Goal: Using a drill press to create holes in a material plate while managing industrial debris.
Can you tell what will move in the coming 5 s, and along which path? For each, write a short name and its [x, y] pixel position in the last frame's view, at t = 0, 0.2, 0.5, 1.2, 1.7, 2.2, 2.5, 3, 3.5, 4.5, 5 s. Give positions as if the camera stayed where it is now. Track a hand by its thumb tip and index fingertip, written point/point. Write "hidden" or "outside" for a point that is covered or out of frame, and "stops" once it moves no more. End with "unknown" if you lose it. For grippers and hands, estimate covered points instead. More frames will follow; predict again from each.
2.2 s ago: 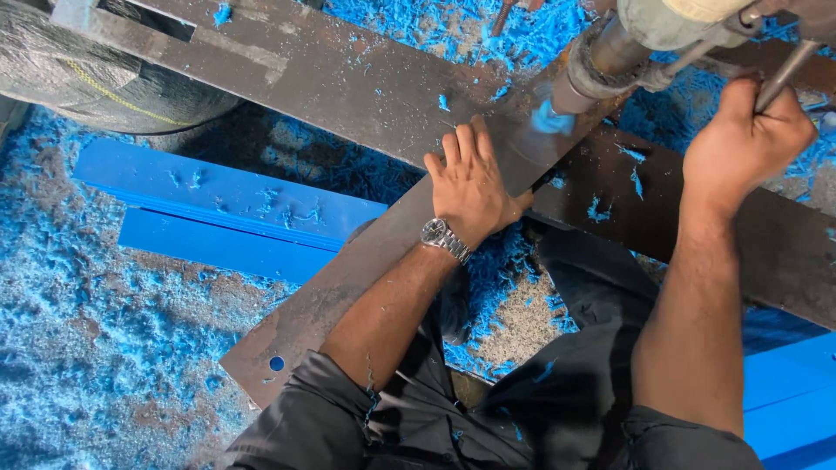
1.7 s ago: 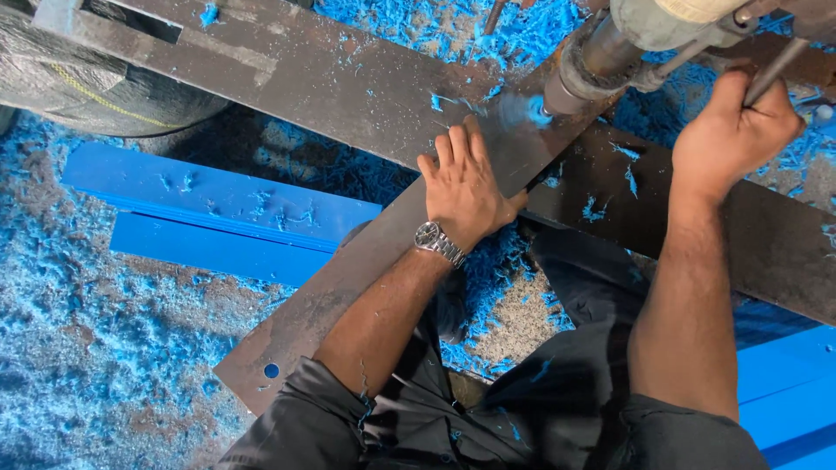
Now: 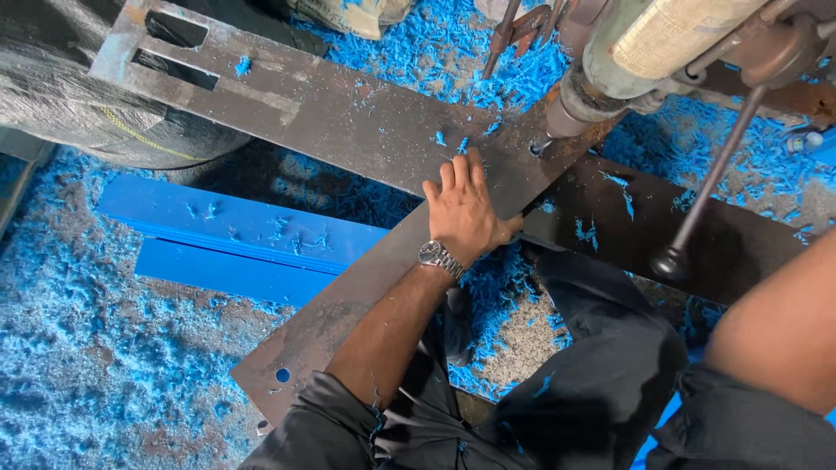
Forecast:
rusty metal template plate with two holes: [408, 251] [411, 254] [418, 271] [432, 359] [425, 411] [475, 449] [480, 454] [477, 456] [469, 444] [481, 391] outside
blue plastic strip with two holes: hidden hidden hidden hidden hidden hidden hidden hidden hidden [466, 433] [399, 389]
left hand: [522, 225]/[469, 151] [522, 231]/[469, 156] [518, 241]/[467, 164] [516, 380]/[531, 295] outside/[535, 402] [487, 468]/[541, 420] [485, 464]/[550, 435] [487, 463]/[539, 418] [495, 446]/[540, 427] [468, 339]/[462, 312] [190, 323]/[172, 316]

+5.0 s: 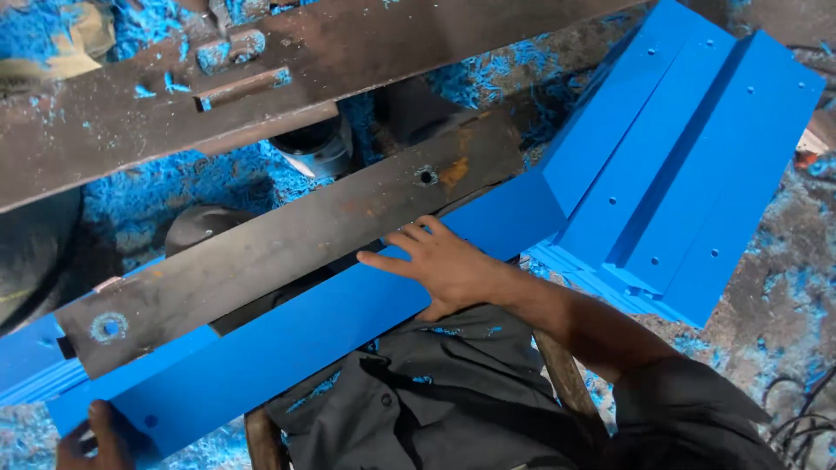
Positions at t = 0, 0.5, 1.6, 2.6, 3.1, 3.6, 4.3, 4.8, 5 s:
rusty metal template plate with two holes: [300, 238] [300, 238] [300, 238] [300, 238] [300, 238] [301, 230] [311, 221] [319, 222] [320, 226]
blue plastic strip with two holes: [313, 324] [360, 271] [609, 168] [637, 129] [628, 148] stops
blue plastic strip: [94, 382] [94, 382] [94, 382] [94, 382] [94, 382] [94, 382] [106, 367] [99, 391] [86, 421]
left hand: [110, 411]/[97, 419] [152, 232]/[193, 189] [409, 276]/[407, 245] [372, 280]/[369, 245] [232, 343]/[241, 345] [324, 307]/[311, 300] [333, 294]/[319, 270] [306, 342]/[289, 297] [289, 385]/[273, 324]
right hand: [415, 320]/[362, 254] [545, 326]/[540, 229] [572, 177]/[629, 200] [546, 238]/[568, 216] [557, 175]/[569, 160] [354, 194]/[357, 173] [346, 187]/[358, 165] [342, 195]/[350, 174] [337, 201]/[344, 178]

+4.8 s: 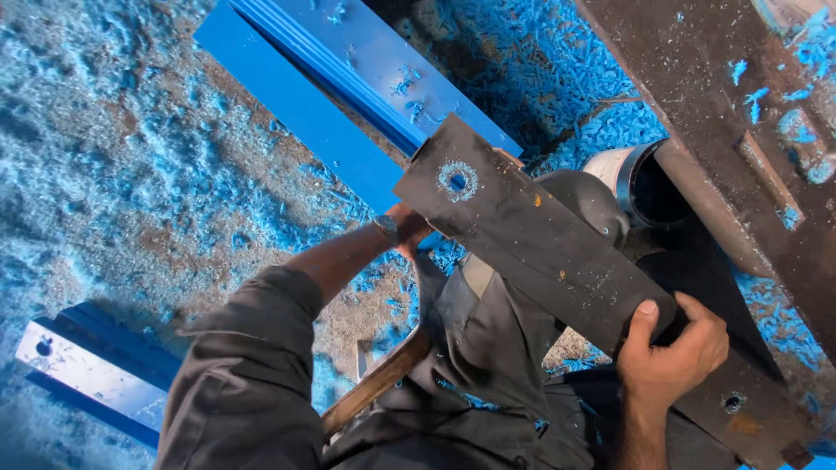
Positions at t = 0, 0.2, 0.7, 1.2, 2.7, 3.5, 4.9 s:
rusty metal template plate with two holes: [601, 287] [597, 290] [622, 365] [622, 365] [567, 244] [593, 260] [546, 293]
blue plastic strip: [313, 124] [301, 152] outside outside outside stops
left hand: [400, 263]/[438, 221] [365, 283]/[419, 234] [393, 417]/[483, 332] outside [384, 99]/[351, 116] [411, 111]/[410, 94] [351, 110]/[367, 107]
right hand: [646, 305]/[675, 305] [638, 303]/[668, 301] [526, 399]/[532, 352] [547, 444]/[554, 423] outside outside outside

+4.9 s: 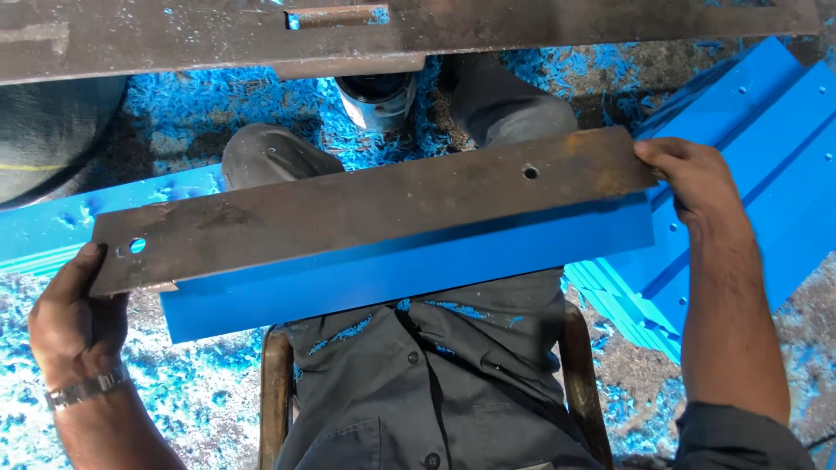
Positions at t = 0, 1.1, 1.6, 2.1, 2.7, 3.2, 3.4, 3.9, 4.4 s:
rusty metal template plate with two holes: [372, 209] [432, 261] [443, 259] [454, 253] [416, 249] [415, 250] [416, 249] [408, 255] [408, 257]
blue plastic strip: [418, 270] [418, 270] [418, 270] [418, 270] [431, 207] [439, 200] [446, 204] [443, 224] hidden
left hand: [83, 254]/[100, 241] [184, 294]/[172, 286] [188, 289]/[173, 279] [173, 270]/[170, 273] [154, 250]/[179, 251] [150, 253]/[172, 253] [148, 252]/[170, 252] [158, 247]/[175, 241] [156, 251]/[170, 245]

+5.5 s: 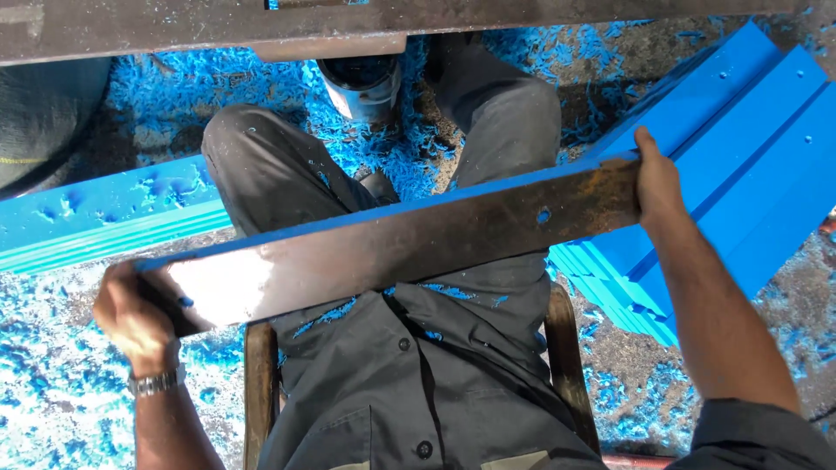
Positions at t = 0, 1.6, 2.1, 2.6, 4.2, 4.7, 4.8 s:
rusty metal template plate with two holes: [392, 252] [410, 277] [401, 256] [335, 230] hidden hidden hidden
blue plastic strip: [385, 213] [410, 246] [403, 218] hidden hidden hidden hidden
left hand: [114, 270]/[151, 276] [101, 311]/[147, 304] [76, 268]/[137, 292] [22, 254]/[76, 276] unknown

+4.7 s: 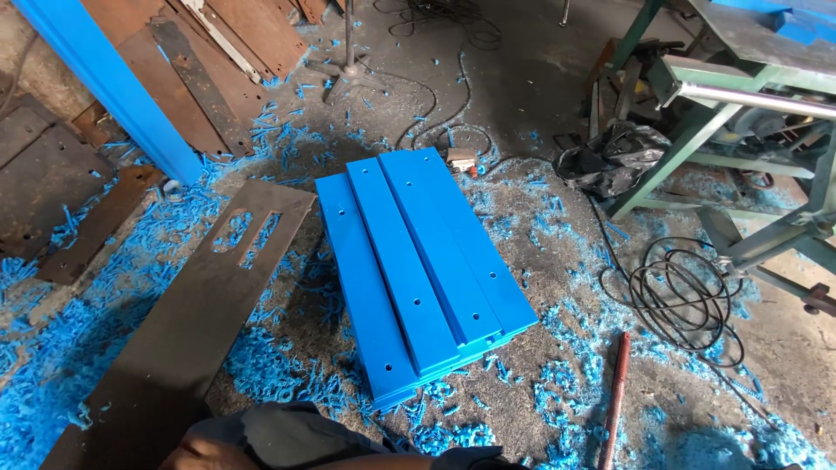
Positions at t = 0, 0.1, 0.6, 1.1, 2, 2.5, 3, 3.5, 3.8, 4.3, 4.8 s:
drill press feed handle: hidden hidden hidden [42, 386] outside outside outside [2, 445] [13, 437] [27, 421] [37, 410]
right hand: outside/[174, 462] outside/[182, 464] outside [101, 336]/[69, 323] outside outside/[4, 468] outside outside outside outside/[114, 468] outside/[124, 454]

